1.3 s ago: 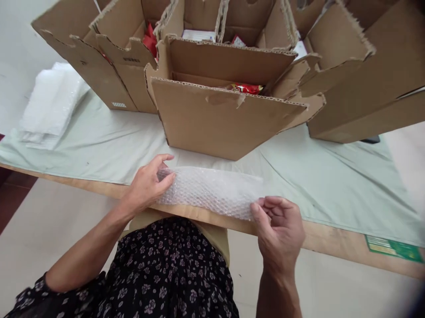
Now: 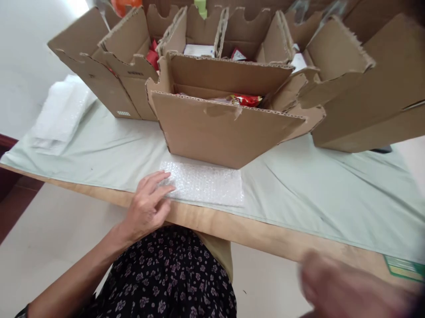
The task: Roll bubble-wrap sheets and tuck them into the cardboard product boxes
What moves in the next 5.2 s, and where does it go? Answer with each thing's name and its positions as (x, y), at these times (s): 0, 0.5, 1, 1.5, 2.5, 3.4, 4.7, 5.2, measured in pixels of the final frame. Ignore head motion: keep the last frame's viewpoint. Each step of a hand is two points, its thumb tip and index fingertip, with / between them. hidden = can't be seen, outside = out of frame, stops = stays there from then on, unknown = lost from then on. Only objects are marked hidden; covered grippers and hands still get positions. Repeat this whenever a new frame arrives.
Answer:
bubble-wrap sheet: (203, 184) (207, 188) (201, 196) (198, 208) (191, 194) (195, 193) hidden hidden
left hand: (167, 195)/(176, 189) (173, 195)/(180, 194) (159, 185)/(172, 189) (172, 187)/(181, 193) (173, 208)/(173, 214) (174, 195)/(177, 188) (175, 122)/(195, 113) (179, 131)/(196, 129)

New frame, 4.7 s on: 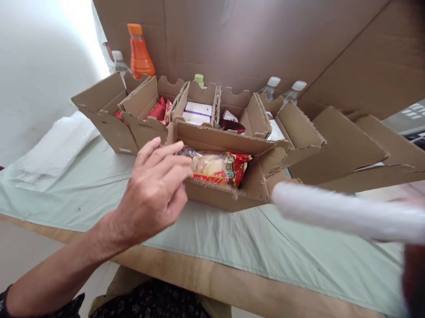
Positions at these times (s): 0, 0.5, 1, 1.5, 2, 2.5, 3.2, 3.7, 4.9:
bubble-wrap sheet: hidden hidden (242, 180) (242, 180) (252, 199) hidden hidden hidden hidden
cardboard box with red snack bag: (219, 172) (218, 170) (220, 170) (222, 178) (222, 186) (375, 312) outside (398, 230) (349, 160)
left hand: (179, 180)/(198, 177) (182, 188)/(198, 190) (163, 185)/(146, 147) (185, 211)/(170, 175) (166, 237)/(148, 191) (255, 260)/(252, 204) (246, 240)/(244, 204) (239, 251)/(255, 232) (240, 253)/(254, 242)

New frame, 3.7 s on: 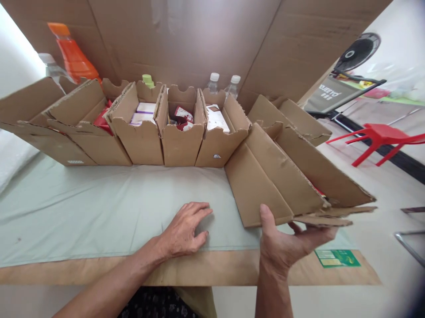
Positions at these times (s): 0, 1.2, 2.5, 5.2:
cardboard box with red snack bag: (289, 181) (253, 133) stops
cardboard box with white carton: (221, 128) (221, 128) (185, 178) (187, 159)
left hand: (201, 233)/(214, 212) (202, 234)/(213, 222) (137, 215)/(119, 191) (7, 182)/outside
right hand: (257, 204)/(329, 206) (244, 170)/(248, 156) (214, 221)/(215, 206) unknown

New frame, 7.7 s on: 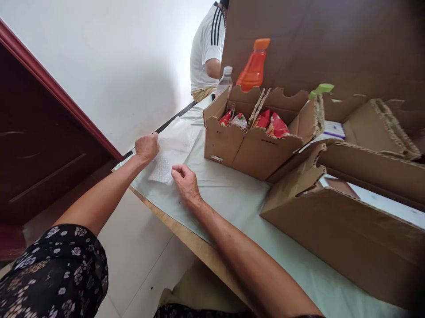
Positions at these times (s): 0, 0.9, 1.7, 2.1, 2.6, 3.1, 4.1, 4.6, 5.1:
bubble-wrap sheet: (167, 159) outside outside outside (244, 251) (233, 225) (236, 236) (234, 232) (233, 237)
stack of bubble-wrap sheets: (177, 135) (176, 153) stops
left hand: (156, 143)/(157, 140) (225, 238)/(253, 224) (256, 284)/(274, 270) (244, 248)/(239, 245) (233, 185)/(237, 171) (229, 283)/(220, 231) (224, 282)/(235, 277) (223, 266)/(225, 250) (221, 255)/(223, 239)
right hand: (170, 169)/(168, 167) outside outside outside outside/(257, 283) (280, 307)/(255, 260) (248, 278)/(238, 273) (248, 279)/(237, 271) (247, 278)/(237, 260)

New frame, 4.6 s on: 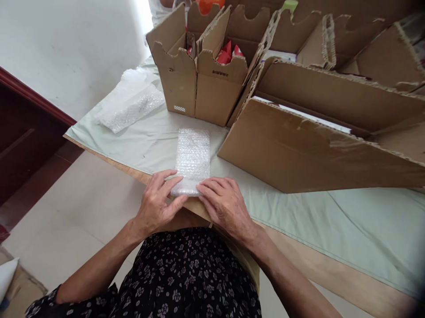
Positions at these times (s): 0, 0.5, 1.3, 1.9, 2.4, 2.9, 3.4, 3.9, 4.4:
cardboard box with white carton: (315, 133) (315, 133) (315, 133) (315, 133) (315, 133) (315, 133) (315, 133) (302, 196) (364, 233)
bubble-wrap sheet: (192, 165) (192, 170) (195, 180) (242, 218) outside (413, 151) (393, 162) (402, 236) outside
left hand: (183, 191)/(184, 179) (182, 184)/(184, 173) (177, 194)/(173, 177) (224, 220)/(224, 201) (227, 197)/(236, 190) (226, 197)/(235, 192) (229, 153)/(217, 123) (223, 219)/(214, 186) (249, 233)/(242, 200)
right hand: (202, 195)/(195, 193) (202, 196)/(196, 186) (206, 187)/(200, 176) (263, 235)/(256, 219) outside unknown

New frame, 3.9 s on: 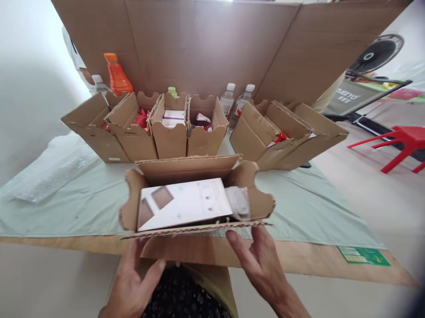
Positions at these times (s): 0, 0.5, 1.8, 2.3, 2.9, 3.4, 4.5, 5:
cardboard box with white carton: (194, 199) (222, 210) (263, 154) (246, 135) (245, 131) (241, 125) stops
bubble-wrap sheet: (238, 202) (273, 223) (271, 185) hidden hidden hidden hidden hidden
left hand: (155, 245)/(143, 217) (172, 246)/(165, 219) (242, 199)/(234, 170) (227, 191)/(222, 173) (223, 197)/(223, 176) (222, 199)/(227, 187) (223, 200)/(227, 194) (223, 199)/(226, 194)
right hand: (223, 221)/(223, 198) (252, 242)/(255, 228) (256, 201)/(263, 198) (242, 166)/(252, 171) (240, 176)/(238, 166) (240, 177)/(238, 169) (243, 160)/(242, 164) (213, 135)/(207, 125)

